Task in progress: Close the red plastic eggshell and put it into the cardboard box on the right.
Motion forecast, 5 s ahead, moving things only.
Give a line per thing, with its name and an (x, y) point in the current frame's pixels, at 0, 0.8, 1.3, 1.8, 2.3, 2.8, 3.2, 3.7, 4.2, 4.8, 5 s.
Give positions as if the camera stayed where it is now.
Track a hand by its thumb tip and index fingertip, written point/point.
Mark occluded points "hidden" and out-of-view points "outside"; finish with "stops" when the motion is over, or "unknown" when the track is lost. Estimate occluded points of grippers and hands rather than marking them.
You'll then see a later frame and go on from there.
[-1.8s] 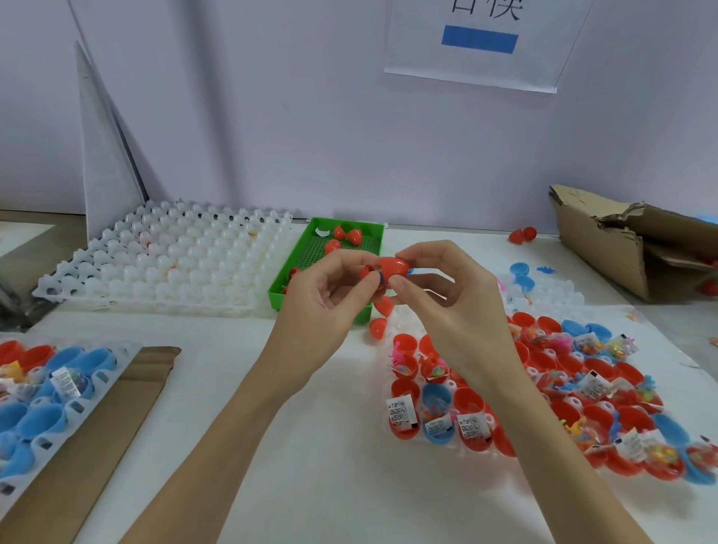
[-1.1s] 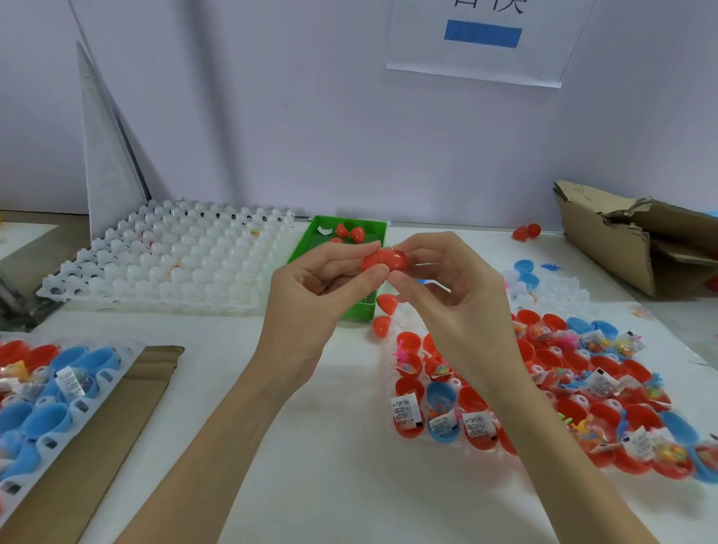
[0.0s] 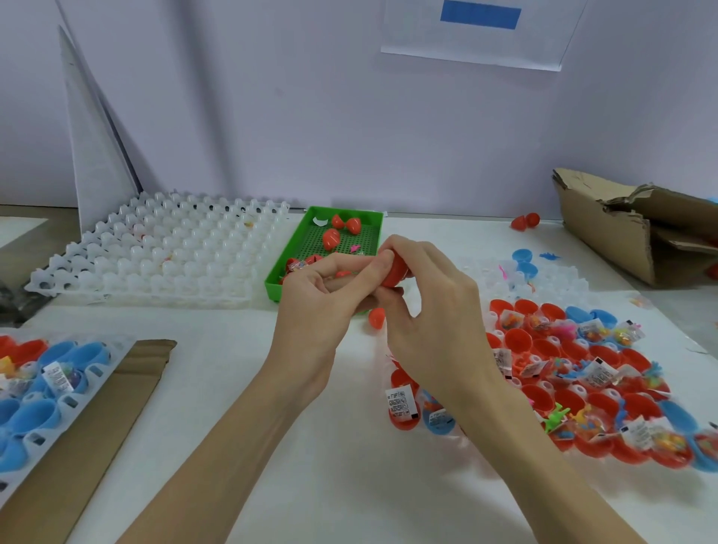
red plastic eggshell: (506, 314) (506, 314) (506, 314) (506, 314) (506, 314) (512, 313) (507, 301) (404, 279) (390, 267) stops
left hand: (381, 260)/(383, 266) (398, 269)/(389, 245) (395, 267)/(389, 256) (353, 234)/(362, 244) (307, 227)/(344, 260) (320, 233)/(350, 272) (355, 252)/(365, 281) (404, 298)/(400, 274) (380, 284)/(390, 257) (368, 273)/(378, 241) (367, 272)/(379, 248)
right hand: (382, 280)/(382, 251) (391, 270)/(396, 233) (381, 273)/(387, 245) (385, 259)/(390, 244) (588, 151)/(559, 151) (501, 292)/(492, 291) (503, 278)/(502, 278) (430, 266)/(429, 275) (395, 269)/(393, 248) (392, 261)/(390, 244) (384, 264)/(388, 243)

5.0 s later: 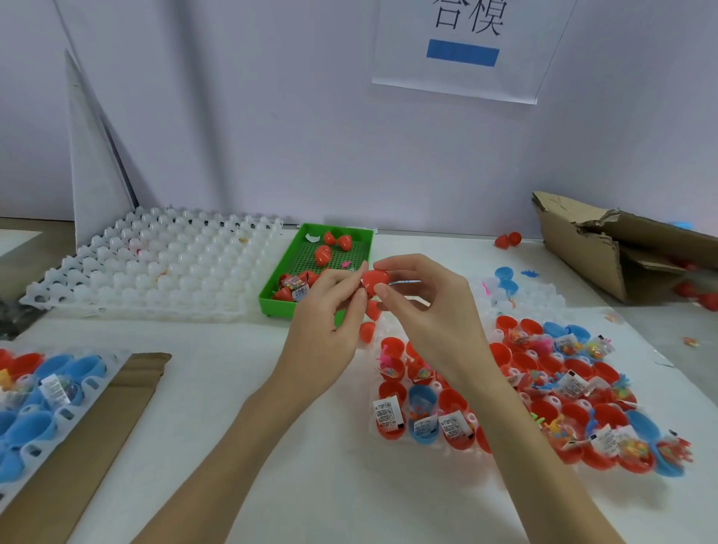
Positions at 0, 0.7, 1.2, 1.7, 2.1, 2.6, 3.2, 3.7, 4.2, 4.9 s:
red plastic eggshell: (374, 283) (370, 274) (366, 269) (365, 268) (376, 278) (373, 279) (376, 285) (373, 277) (374, 282) hidden
left hand: (356, 289)/(368, 266) (367, 283)/(361, 261) (366, 284)/(359, 259) (366, 280)/(359, 258) (376, 287)/(371, 275) (382, 286)/(365, 284) (386, 292)/(369, 282) (353, 263)/(389, 279) (354, 269)/(379, 295) (314, 257)/(346, 288)
right hand: (373, 282)/(376, 263) (377, 276)/(377, 255) (380, 277)/(377, 246) (382, 276)/(383, 239) (369, 291)/(377, 257) (374, 296)/(368, 255) (370, 301)/(366, 269) (361, 285)/(371, 252) (360, 293)/(363, 273) (532, 215)/(514, 241)

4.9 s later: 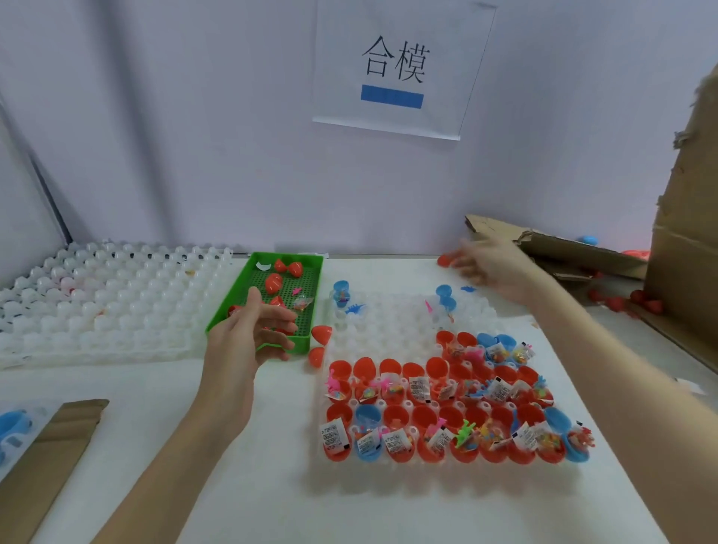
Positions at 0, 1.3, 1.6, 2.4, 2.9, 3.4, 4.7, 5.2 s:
red plastic eggshell: (450, 347) (449, 345) (412, 312) (312, 314) (315, 317) (305, 318) (303, 311) (303, 307)
left hand: (258, 289)/(291, 317) (280, 296)/(311, 331) (325, 324)/(324, 314) (309, 319)/(307, 316) (303, 318)/(320, 307) (298, 312)/(307, 308) (311, 317)/(306, 289) (298, 303)/(308, 281)
right hand: (460, 238)/(447, 261) (444, 329)/(440, 330) (422, 294)/(424, 295) (330, 300)/(330, 289) (323, 308)/(320, 292) (314, 309)/(314, 295) (319, 302)/(319, 293) (323, 302)/(311, 298)

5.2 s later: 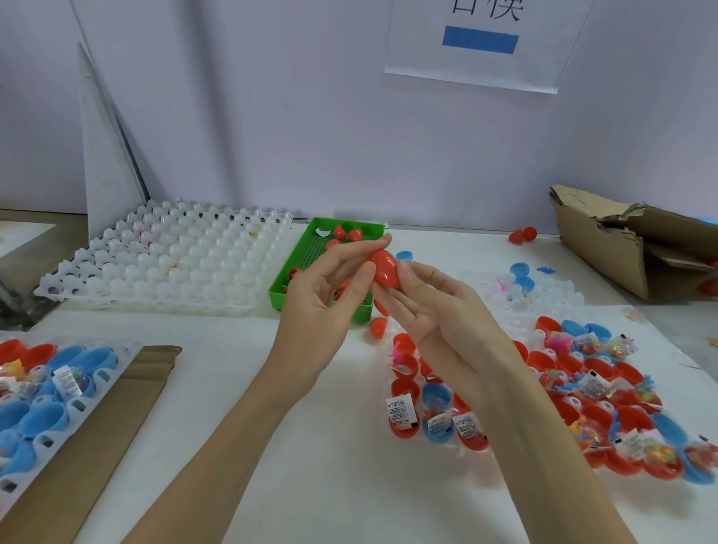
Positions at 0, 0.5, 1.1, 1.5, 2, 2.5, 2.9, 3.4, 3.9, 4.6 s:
red plastic eggshell: (384, 268) (383, 267) (384, 276) (383, 278) (375, 288) (379, 281) (385, 283) (387, 291) (619, 170) hidden
left hand: (369, 267)/(381, 243) (385, 277)/(387, 245) (386, 281)/(394, 259) (407, 295)/(391, 258) (392, 294)/(369, 275) (400, 295)/(379, 263) (381, 290)/(378, 257) (402, 314)/(384, 255) (383, 299)/(374, 288) (365, 305)/(365, 306)
right hand: (398, 267)/(383, 262) (392, 260)/(355, 259) (393, 269)/(360, 273) (386, 268)/(354, 273) (377, 281)/(345, 290) (384, 272)/(357, 272) (385, 274)/(361, 271) (394, 287)/(385, 272) (560, 188)/(534, 185) (448, 334)/(446, 334)

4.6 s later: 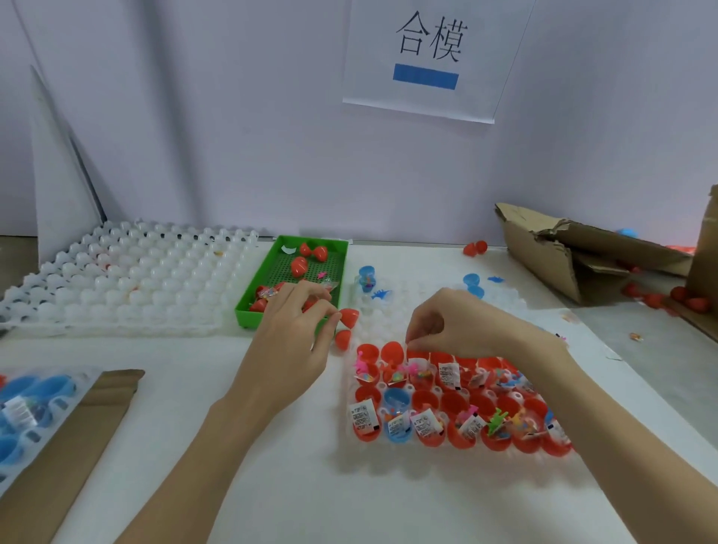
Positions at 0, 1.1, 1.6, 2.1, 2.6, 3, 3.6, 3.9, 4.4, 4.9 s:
red plastic eggshell: (418, 363) (349, 301) (339, 289) (343, 289) (339, 288) (337, 289) (330, 290) (336, 282) (329, 277) (326, 279)
left hand: (329, 319)/(329, 319) (347, 308)/(346, 294) (326, 294)/(334, 280) (338, 302)/(344, 290) (329, 296)/(338, 282) (331, 294)/(328, 287) (328, 294)/(313, 274) (334, 295)/(330, 273) (331, 287)/(336, 252) (326, 288)/(337, 253)
right hand: (407, 342)/(405, 342) (369, 293)/(362, 289) (346, 285)/(347, 274) (351, 284)/(347, 271) (347, 282)/(346, 270) (344, 283)/(345, 272) (334, 292)/(337, 275) (344, 281)/(344, 269) (340, 286)/(338, 277) (337, 290)/(333, 285)

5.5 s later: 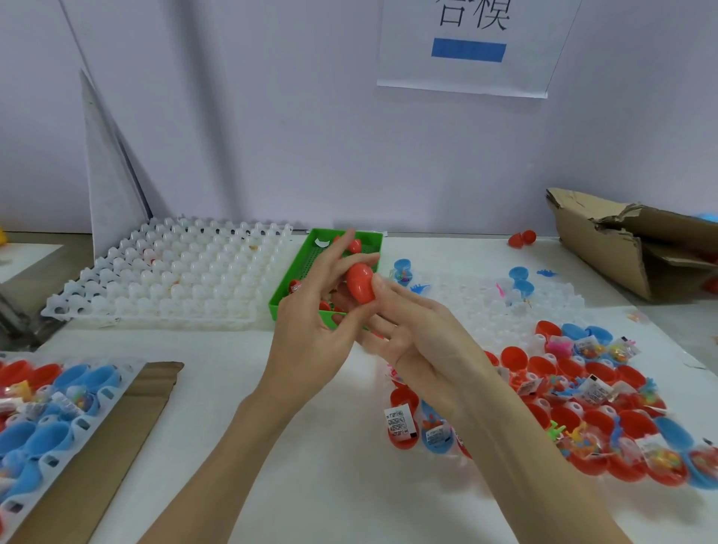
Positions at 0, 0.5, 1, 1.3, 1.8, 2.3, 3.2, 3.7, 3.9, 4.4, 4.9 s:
red plastic eggshell: (361, 283) (369, 292) (364, 284) (363, 277) (367, 283) (369, 282) (358, 288) (363, 282) (371, 277) (371, 279) (387, 279)
left hand: (373, 303)/(357, 235) (375, 306)/(380, 264) (378, 302)/(376, 260) (371, 293)/(375, 258) (379, 296)/(382, 266) (382, 297)/(380, 258) (368, 300)/(358, 267) (385, 298)/(363, 256) (390, 301)/(368, 251) (371, 293)/(360, 256) (362, 302)/(371, 259)
right hand: (368, 284)/(345, 282) (374, 280)/(348, 278) (374, 275)/(346, 275) (378, 276)/(350, 268) (377, 276)/(352, 273) (382, 270)/(353, 273) (375, 274)/(335, 286) (372, 270)/(343, 276) (379, 265)/(351, 269) (373, 272)/(353, 260) (354, 293)/(379, 263)

